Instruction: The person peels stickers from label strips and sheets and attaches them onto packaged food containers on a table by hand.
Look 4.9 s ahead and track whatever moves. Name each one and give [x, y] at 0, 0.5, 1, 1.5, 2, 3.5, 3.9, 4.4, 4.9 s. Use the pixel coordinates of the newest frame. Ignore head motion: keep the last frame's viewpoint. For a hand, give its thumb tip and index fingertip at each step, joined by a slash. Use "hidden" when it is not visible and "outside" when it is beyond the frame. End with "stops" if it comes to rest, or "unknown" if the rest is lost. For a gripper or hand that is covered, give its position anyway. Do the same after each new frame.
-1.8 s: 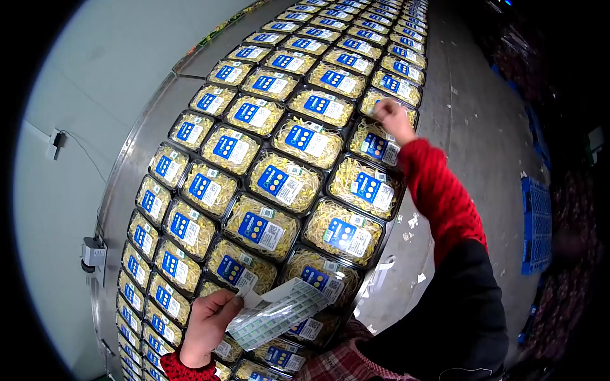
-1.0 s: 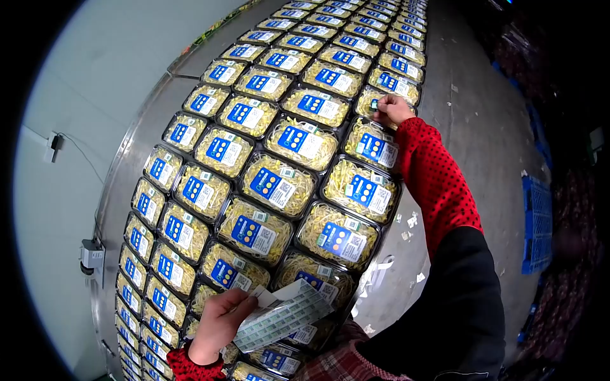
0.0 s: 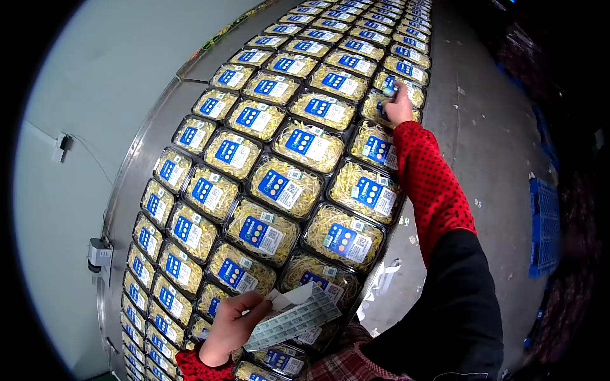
sheets of green QR stickers: [291, 316] [294, 315] [284, 303] [274, 295] [262, 297] [257, 272] [254, 278] [231, 312] [255, 307]
small green QR sticker: [389, 91] [356, 94] [322, 99] hidden hidden hidden hidden hidden hidden
left hand: [268, 305]/[266, 308] [270, 303]/[268, 308] [257, 299]/[258, 302] [253, 292]/[254, 294] [238, 277]/[239, 284] [231, 252]/[232, 261] [227, 255]/[230, 266] [207, 280]/[214, 292] [224, 269]/[227, 277]
right hand: [385, 103]/[392, 83] [378, 112]/[389, 84] [325, 96]/[320, 87] [307, 99]/[298, 94] [303, 106]/[299, 95] [325, 77]/[326, 74] [319, 79]/[319, 70] [240, 287]/[228, 273] [251, 252]/[248, 249]

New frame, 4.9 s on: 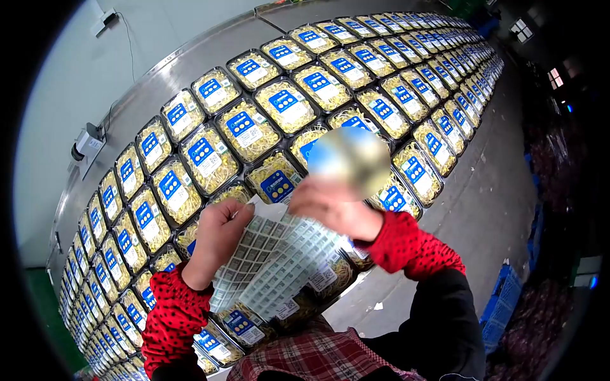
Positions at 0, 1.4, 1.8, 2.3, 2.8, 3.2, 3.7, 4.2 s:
sheets of green QR stickers: [272, 262] [243, 259] [249, 255] [243, 253] [232, 258] [230, 259] [230, 261] [182, 276]
small green QR sticker: hidden [267, 221] [291, 150] stops
left hand: [250, 210]/[246, 220] [240, 204]/[235, 211] [235, 206]/[232, 212] [229, 200]/[226, 209] [222, 202]/[220, 209] [224, 207]/[222, 213] [218, 215]/[216, 219] [134, 238]/[141, 243]
right hand: [301, 204]/[300, 201] [275, 226]/[271, 217] [298, 151]/[301, 152] [272, 190]/[273, 174] [259, 226]/[252, 214] [260, 228]/[255, 223] [266, 179]/[267, 167] [229, 254]/[222, 241]

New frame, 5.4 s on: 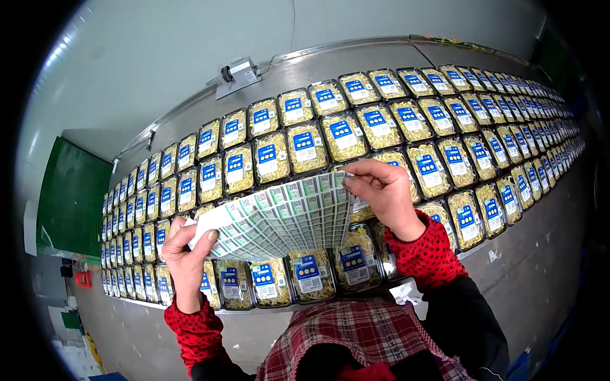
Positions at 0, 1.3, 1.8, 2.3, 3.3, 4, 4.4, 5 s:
sheets of green QR stickers: [278, 217] [267, 232] [264, 238] [270, 240] [265, 246] [275, 261] [274, 260] [227, 266]
small green QR sticker: hidden hidden hidden hidden hidden hidden [306, 212] [381, 165]
left hand: [216, 237]/[207, 226] [209, 236]/[204, 228] [212, 238]/[207, 234] [222, 239]/[219, 234] [234, 243]/[231, 239] [232, 237]/[233, 238] [231, 228]/[233, 231] [173, 250]/[175, 258]
right hand: [345, 182]/[341, 170] [334, 198]/[338, 194] [325, 214]/[332, 203] [322, 214]/[329, 204] [315, 228]/[314, 217] [310, 210]/[304, 207] [315, 223]/[306, 219] [385, 161]/[384, 163]

